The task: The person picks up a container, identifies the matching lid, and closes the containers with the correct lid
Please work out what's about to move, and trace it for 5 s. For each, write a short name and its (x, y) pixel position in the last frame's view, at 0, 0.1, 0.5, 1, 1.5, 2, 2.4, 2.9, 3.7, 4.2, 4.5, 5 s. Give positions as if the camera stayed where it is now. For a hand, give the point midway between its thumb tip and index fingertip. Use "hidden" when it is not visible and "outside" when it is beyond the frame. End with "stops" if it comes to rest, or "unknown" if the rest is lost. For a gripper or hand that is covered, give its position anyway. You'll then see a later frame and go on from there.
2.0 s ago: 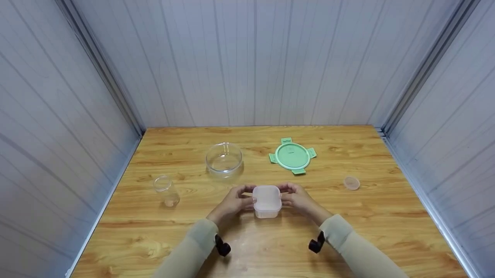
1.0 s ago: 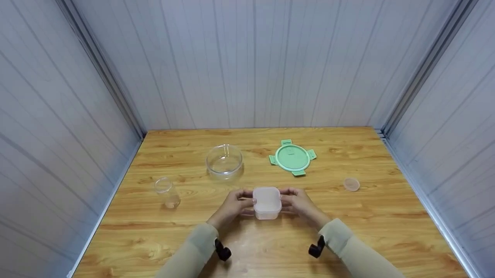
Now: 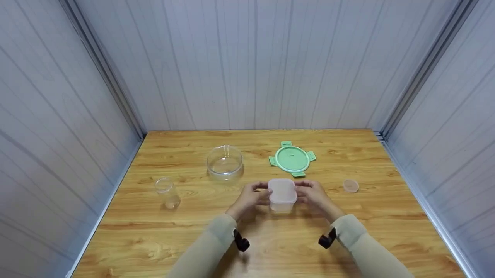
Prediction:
translucent square plastic container with lid: (282, 195) (285, 193) (294, 191) (305, 192) (312, 194) stops
left hand: (269, 186) (272, 185) (281, 183) (292, 183) (299, 186) (301, 188) (300, 188) (293, 185) (280, 182) (269, 183) (262, 182) (253, 183)
right hand: (288, 184) (291, 183) (300, 181) (310, 181) (317, 183) (318, 186) stops

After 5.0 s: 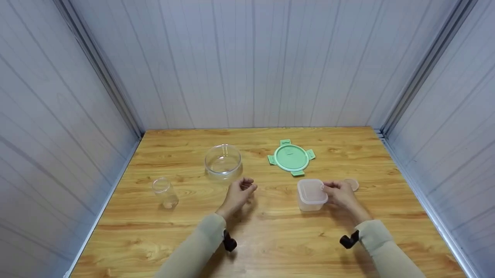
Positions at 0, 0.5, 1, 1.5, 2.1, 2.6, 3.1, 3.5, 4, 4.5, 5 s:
left hand: (252, 183) (242, 181) (235, 178) (223, 170) (210, 164) (205, 164) (207, 163) stops

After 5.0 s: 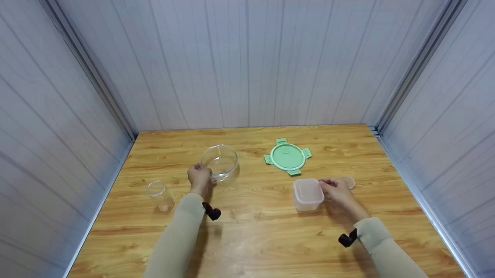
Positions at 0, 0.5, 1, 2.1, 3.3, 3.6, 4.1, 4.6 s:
round clear glass bowl: (220, 163) (224, 165) (229, 169) (247, 185) (255, 202) stops
left hand: (205, 167) (207, 169) (212, 172) (228, 183) (236, 198) (237, 197) stops
right hand: (317, 181) (312, 168) (297, 163) (267, 174) (270, 197) stops

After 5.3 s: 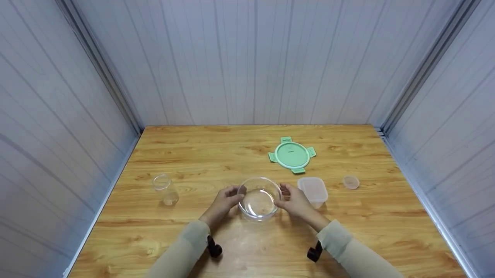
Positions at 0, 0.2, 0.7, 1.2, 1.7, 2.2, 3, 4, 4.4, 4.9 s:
right hand: (274, 192) (275, 189) (281, 174) (292, 158) (300, 147) (305, 142) (306, 149) (303, 164) (300, 166) (301, 169)

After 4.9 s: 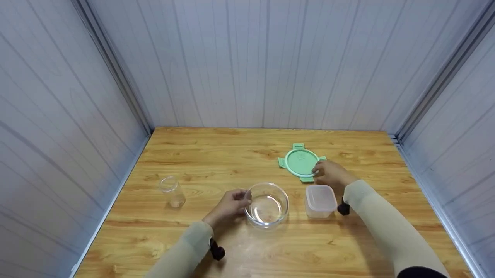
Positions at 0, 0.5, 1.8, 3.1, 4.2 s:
round green lid with four tabs: (302, 162) (306, 167) (304, 169) (301, 175) (300, 167)
right hand: (310, 175) (312, 177) (320, 170) (317, 173) (312, 164)

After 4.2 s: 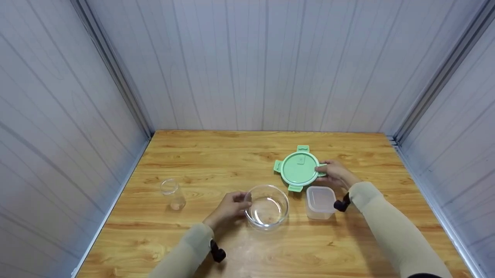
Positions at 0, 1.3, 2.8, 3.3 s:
round green lid with four tabs: (299, 168) (302, 154) (296, 159) (292, 158)
left hand: (249, 200) (249, 200) (248, 189) (249, 172)
right hand: (312, 166) (315, 155) (310, 161) (307, 159)

